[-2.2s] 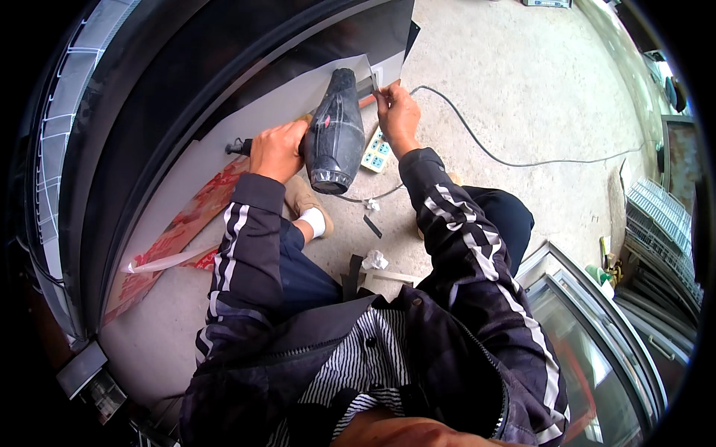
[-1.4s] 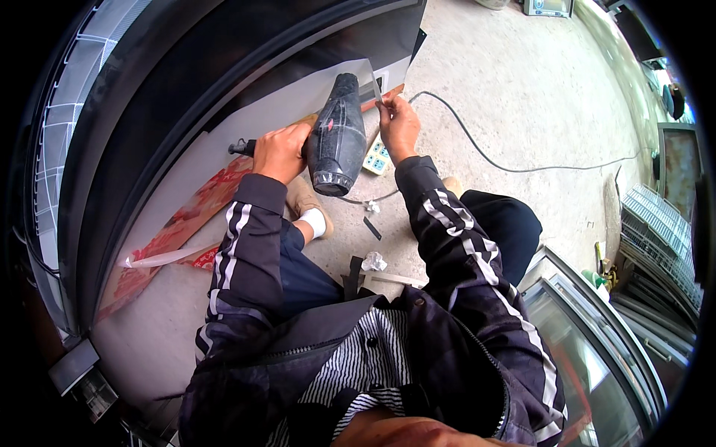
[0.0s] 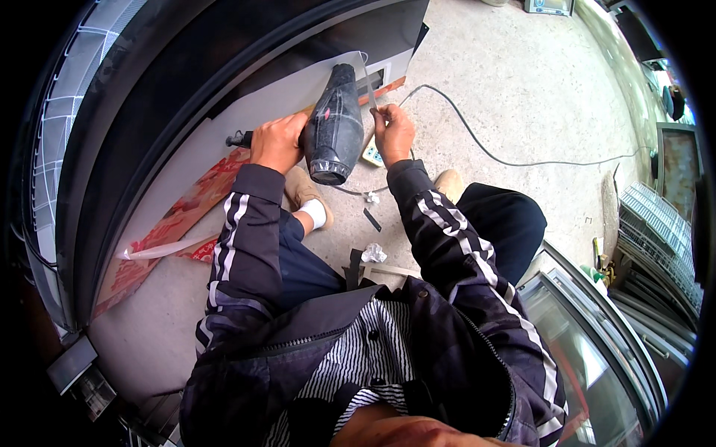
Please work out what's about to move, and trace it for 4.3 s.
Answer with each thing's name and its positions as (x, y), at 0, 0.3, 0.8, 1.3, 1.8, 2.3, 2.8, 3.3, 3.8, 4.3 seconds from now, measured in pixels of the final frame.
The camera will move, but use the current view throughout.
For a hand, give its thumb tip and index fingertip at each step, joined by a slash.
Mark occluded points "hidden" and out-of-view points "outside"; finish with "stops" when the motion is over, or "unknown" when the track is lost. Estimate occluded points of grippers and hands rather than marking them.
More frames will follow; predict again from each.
strip of translucent film: (370, 89) (370, 90) (369, 92) (369, 95) (369, 97) (368, 95) (364, 84) (376, 69) (370, 60) (367, 58)
right hand: (374, 111)/(381, 113) (373, 113)/(380, 114) (373, 115)/(380, 117) (374, 119)/(380, 121) (373, 122)/(379, 124) (375, 122)/(381, 121) (372, 110)/(372, 99) (364, 76)/(394, 61) (368, 66)/(375, 65) (366, 66)/(374, 72)

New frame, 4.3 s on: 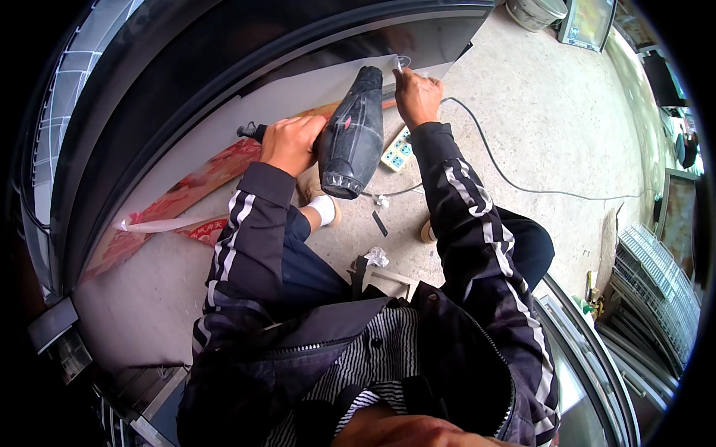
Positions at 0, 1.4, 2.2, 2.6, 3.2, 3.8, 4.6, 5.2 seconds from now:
black hair dryer: (351, 135) (343, 135) (334, 138) (326, 143) (322, 142) (312, 148) (307, 149) (301, 150)
strip of translucent film: (398, 65) (385, 64) (376, 80) (371, 86) (362, 89) (354, 95) (348, 107) (347, 115)
left hand: (320, 133)/(319, 128) (310, 132)/(314, 124) (302, 137)/(302, 130) (295, 145)/(294, 139) (293, 146)/(292, 137) (279, 150)/(282, 145) (275, 153)/(275, 145) (266, 153)/(270, 147)
right hand: (396, 73)/(403, 79) (387, 85)/(395, 91) (379, 97)/(384, 106) (375, 106)/(380, 115) (373, 113)/(380, 120) (368, 126)/(374, 134) (364, 146)/(367, 149) (363, 154)/(365, 154)

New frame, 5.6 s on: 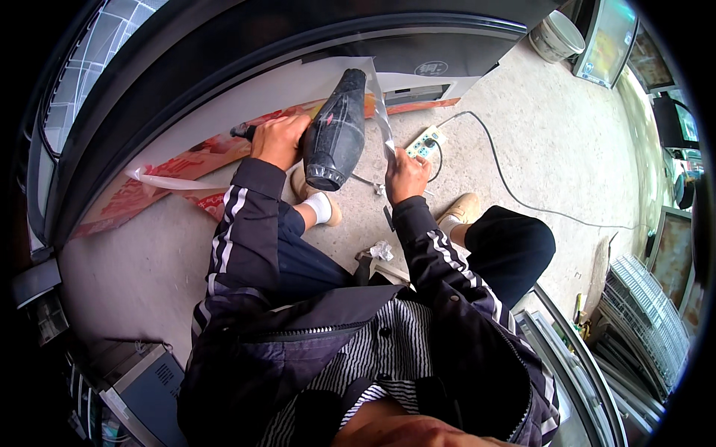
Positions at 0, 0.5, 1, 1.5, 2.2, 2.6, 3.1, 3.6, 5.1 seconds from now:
black hair dryer: (335, 132) (330, 132) (325, 131) (320, 134) (311, 135) (304, 134) (300, 135) (294, 139) (278, 146)
strip of translucent film: (380, 112) (375, 114) (371, 117) (366, 124) (355, 128) (351, 130) (348, 138) (350, 139) (323, 77)
left hand: (300, 130)/(305, 123) (294, 129)/(300, 123) (294, 131)/(295, 124) (288, 133)/(291, 123) (280, 135)/(286, 121) (270, 138)/(274, 122) (264, 139)/(270, 126) (261, 142)/(264, 131) (246, 149)/(252, 132)
right hand: (391, 155)/(394, 155) (386, 162)/(388, 162) (382, 168)/(384, 168) (377, 177)/(378, 176) (371, 192)/(370, 187) (369, 200)/(368, 194) (368, 210)/(366, 206) (374, 205)/(375, 200) (312, 86)/(332, 81)

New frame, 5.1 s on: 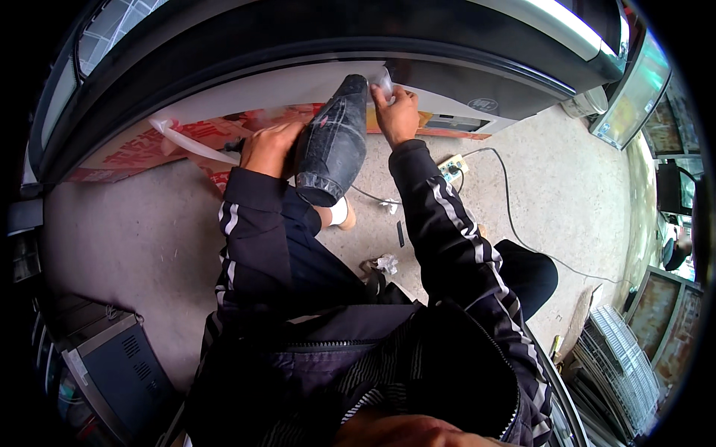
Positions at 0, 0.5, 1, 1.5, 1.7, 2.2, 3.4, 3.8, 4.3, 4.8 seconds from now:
strip of translucent film: (384, 85) (386, 91) (387, 121) (382, 125) (381, 129) (387, 140) (404, 235) (401, 245) (405, 290) (405, 290)
right hand: (372, 91)/(390, 91) (387, 90)/(406, 93) (385, 85)/(393, 93) (381, 90)/(387, 95) (378, 93)/(383, 99) (384, 109)/(390, 120) (415, 242)/(419, 247) (401, 261)/(402, 259) (395, 252)/(399, 251) (395, 107)/(394, 99)

